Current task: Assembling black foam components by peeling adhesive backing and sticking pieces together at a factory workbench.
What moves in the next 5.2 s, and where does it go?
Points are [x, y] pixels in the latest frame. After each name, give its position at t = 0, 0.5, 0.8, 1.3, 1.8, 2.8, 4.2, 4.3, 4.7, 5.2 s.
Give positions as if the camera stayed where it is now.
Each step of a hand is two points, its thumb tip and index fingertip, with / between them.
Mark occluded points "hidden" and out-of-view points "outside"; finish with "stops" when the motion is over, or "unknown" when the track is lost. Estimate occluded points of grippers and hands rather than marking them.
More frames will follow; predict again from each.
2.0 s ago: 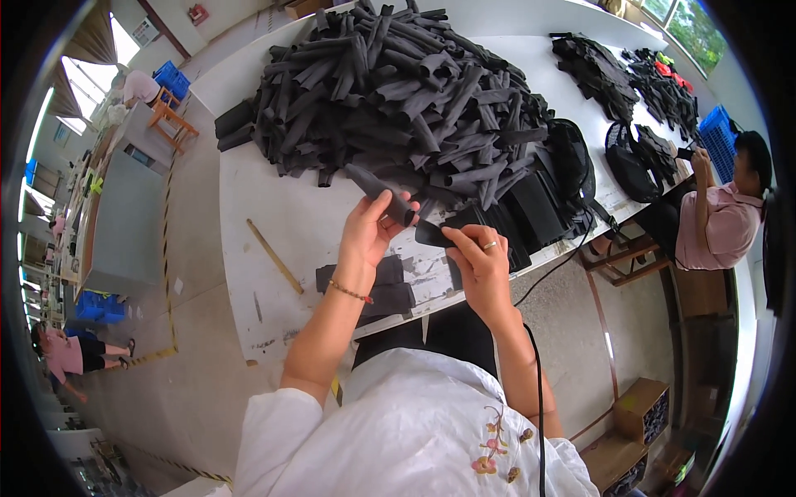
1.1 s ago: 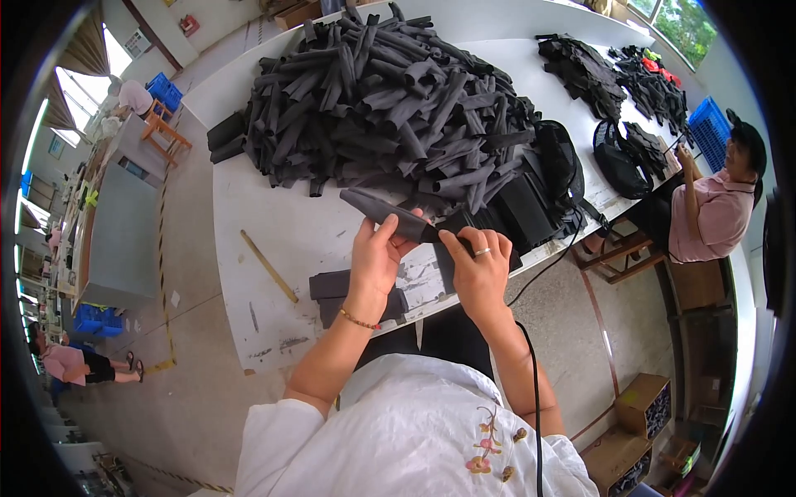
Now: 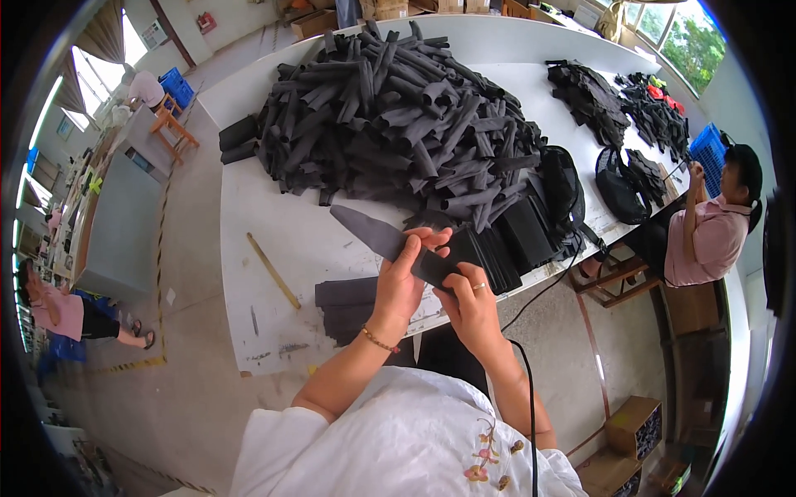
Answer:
dark gray fabric sleeve: [376, 236] [396, 251] [395, 251] [394, 253] [393, 254] [392, 247] [420, 256] [420, 251] [376, 261] [354, 293]
black rectangular foam insert: [435, 270] [452, 277] hidden hidden hidden hidden hidden hidden hidden hidden
left hand: [414, 239]/[430, 233] [405, 232]/[417, 221] [409, 236]/[422, 226] [412, 241]/[424, 231] [412, 243]/[425, 233] [395, 233]/[414, 219] [382, 240]/[384, 232] [382, 242]/[379, 231] [335, 253]/[325, 235] [325, 291]/[315, 280]
right hand: [439, 295]/[450, 278] [448, 292]/[454, 283] [445, 285]/[451, 282] [443, 281]/[449, 280] [442, 282]/[447, 280] [445, 255]/[434, 262] [467, 277]/[458, 262] [472, 267]/[471, 251] [421, 270]/[421, 269] [405, 282]/[412, 271]

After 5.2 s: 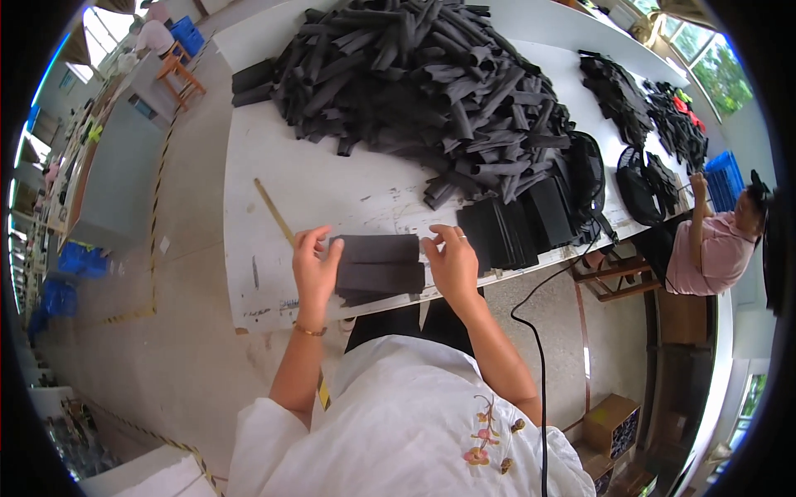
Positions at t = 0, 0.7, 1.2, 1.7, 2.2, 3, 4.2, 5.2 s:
dark gray fabric sleeve: hidden hidden [377, 59] [394, 144] [416, 186] [426, 193] [415, 194] [419, 196]
black rectangular foam insert: [475, 239] [475, 239] [462, 235] [470, 235] [469, 234] [464, 219] [456, 227] [457, 233]
left hand: [340, 244]/[331, 231] [367, 52]/[364, 57] [373, 57]/[372, 61] [387, 144]/[395, 140] [414, 178]/[414, 176] [430, 186]/[432, 185] [450, 200]/[460, 197] [457, 210]/[469, 219]
right hand: [427, 243]/[436, 233] [463, 260]/[466, 259] [462, 253]/[467, 245] [467, 239]/[482, 248] [461, 251]/[477, 219] [477, 232]/[477, 217] [453, 243]/[458, 236] [450, 248]/[453, 240]

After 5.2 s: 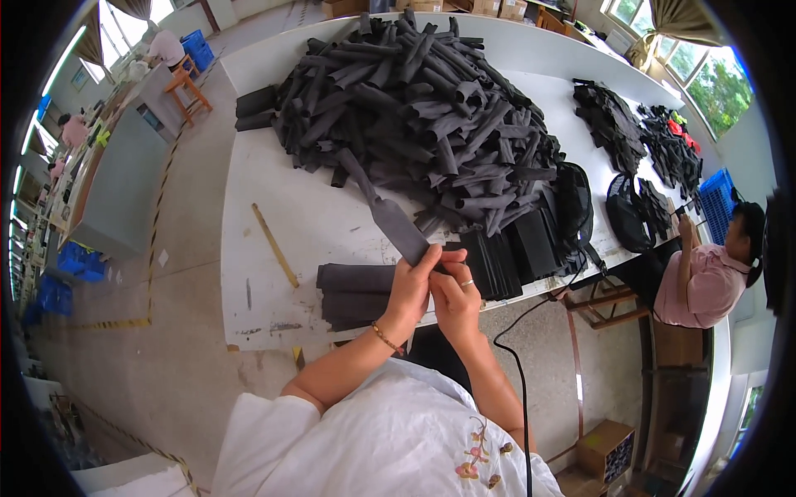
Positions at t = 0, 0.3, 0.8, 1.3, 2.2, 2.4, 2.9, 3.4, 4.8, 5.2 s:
dark gray fabric sleeve: [402, 231] [405, 244] [405, 301] [397, 311] [397, 301] [398, 299] [391, 308] [388, 308] [379, 255] [375, 255]
left hand: [437, 245]/[449, 254] [412, 228]/[427, 223] [420, 310]/[430, 318] [410, 322]/[419, 331] [404, 316]/[411, 323] [403, 314]/[409, 321] [403, 320]/[414, 329] [400, 321]/[408, 329] [385, 235]/[395, 229] [371, 232]/[389, 240]
right hand: [431, 281]/[433, 273] [434, 293]/[443, 280] [441, 272]/[441, 267] [445, 291]/[449, 283] [453, 271]/[449, 266] [440, 286]/[438, 272] [428, 299]/[423, 283] [434, 299]/[431, 291] [407, 306]/[419, 296] [416, 303]/[420, 300]

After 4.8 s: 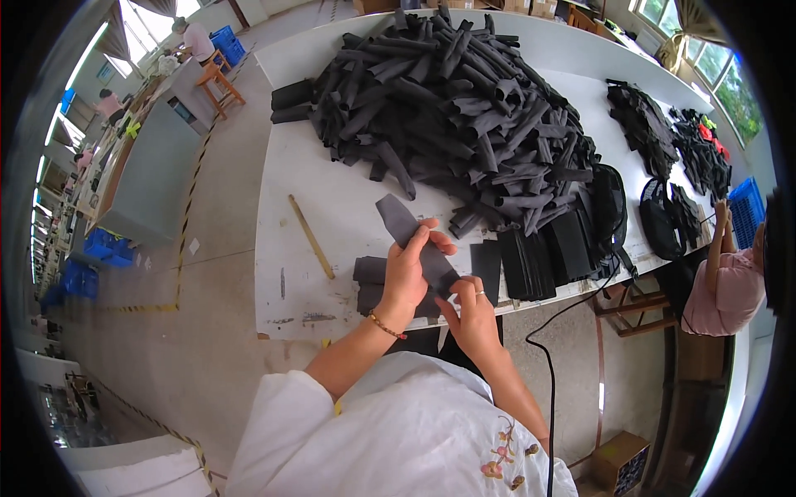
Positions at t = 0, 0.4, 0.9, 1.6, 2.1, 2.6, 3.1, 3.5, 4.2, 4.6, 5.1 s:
dark gray fabric sleeve: [418, 247] [414, 248] [420, 257] [420, 260] [424, 263] [424, 261] [426, 259] [421, 260] [432, 260] [464, 234] [444, 248]
left hand: [424, 228]/[434, 222] [411, 224]/[429, 233] [416, 239]/[436, 244] [408, 228]/[422, 229] [416, 229]/[430, 236] [419, 232]/[432, 228] [415, 231]/[431, 227] [395, 225]/[416, 222] [394, 226]/[412, 224] [347, 220]/[377, 220] [406, 236]/[415, 242]
right hand: [443, 300]/[455, 290] [452, 298]/[456, 294] [458, 297]/[463, 294] [456, 297]/[461, 295] [458, 300]/[463, 297] [459, 295]/[466, 292] [462, 295]/[466, 292] [456, 296]/[461, 292] [468, 264]/[460, 266] [500, 261]/[506, 258] [493, 255]/[482, 253]

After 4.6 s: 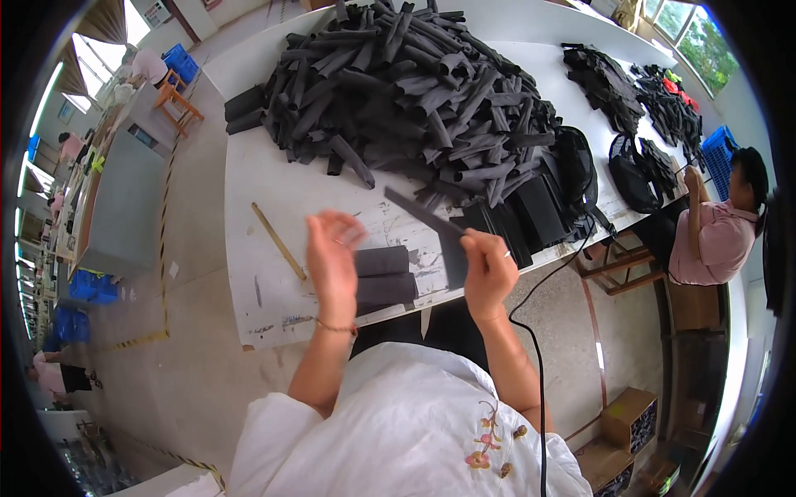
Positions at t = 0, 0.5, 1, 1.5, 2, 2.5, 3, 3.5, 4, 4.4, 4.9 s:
dark gray fabric sleeve: [425, 215] [408, 233] [401, 236] [433, 270] [442, 290] [446, 270] [441, 274] [430, 291] [427, 293] [438, 266] [437, 250]
left hand: [306, 218]/[336, 214] [367, 225]/[377, 230] [376, 224]/[376, 229] [422, 250]/[421, 258] [439, 260]/[442, 266] [438, 265]/[440, 272] [435, 244]/[437, 244] [437, 256]/[441, 254] [440, 251]/[444, 245] [412, 264]/[426, 269] [406, 251]/[422, 259]
right hand: [467, 237]/[473, 233] [460, 232]/[449, 231] [452, 247]/[446, 253] [444, 229]/[444, 220] [464, 231]/[456, 229] [467, 228]/[459, 229] [460, 238]/[456, 236] [453, 253]/[446, 248] [456, 247]/[449, 248] [478, 232]/[475, 239] [472, 240]/[482, 220]

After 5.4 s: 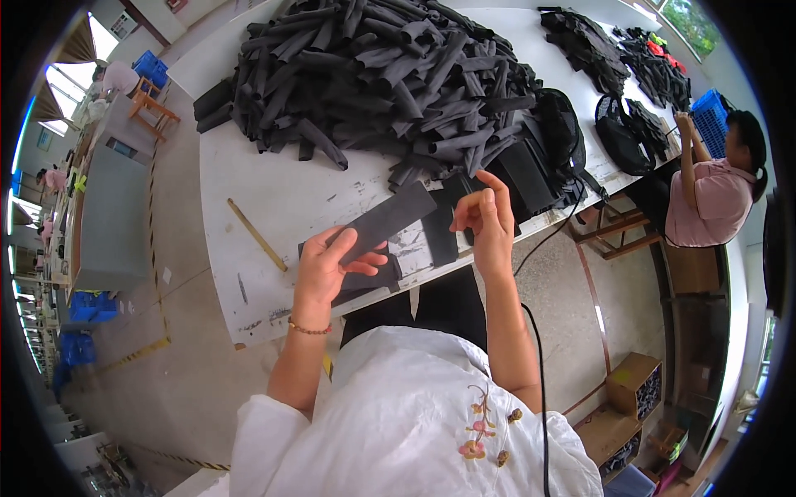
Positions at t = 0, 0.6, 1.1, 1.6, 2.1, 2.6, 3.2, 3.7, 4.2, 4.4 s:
dark gray fabric sleeve: [382, 222] [325, 248] [345, 241] stops
dark gray fabric sleeve: [323, 143] [323, 143] [323, 143] [323, 143] [365, 166] [387, 166] [369, 171] [388, 180] [392, 177] [375, 170]
black rectangular foam insert: [439, 232] [439, 232] [439, 232] [436, 203] [433, 198] [417, 192] [435, 196] [431, 193] [446, 190] [430, 204]
left hand: [352, 228]/[370, 230] [308, 227]/[308, 227] [307, 144]/[310, 151] [306, 147]/[312, 147] [361, 175]/[363, 161] [397, 182]/[395, 165] [369, 164]/[378, 165] [383, 170]/[394, 166] [393, 171]/[399, 160] [416, 175]/[426, 163]
right hand: [485, 189]/[476, 174] [383, 232]/[385, 220] [454, 222]/[462, 220] [418, 235]/[423, 228] [434, 220]/[447, 198] [415, 221]/[425, 197] [439, 221]/[442, 193] [443, 212]/[440, 197] [438, 216]/[444, 185] [421, 226]/[435, 197]

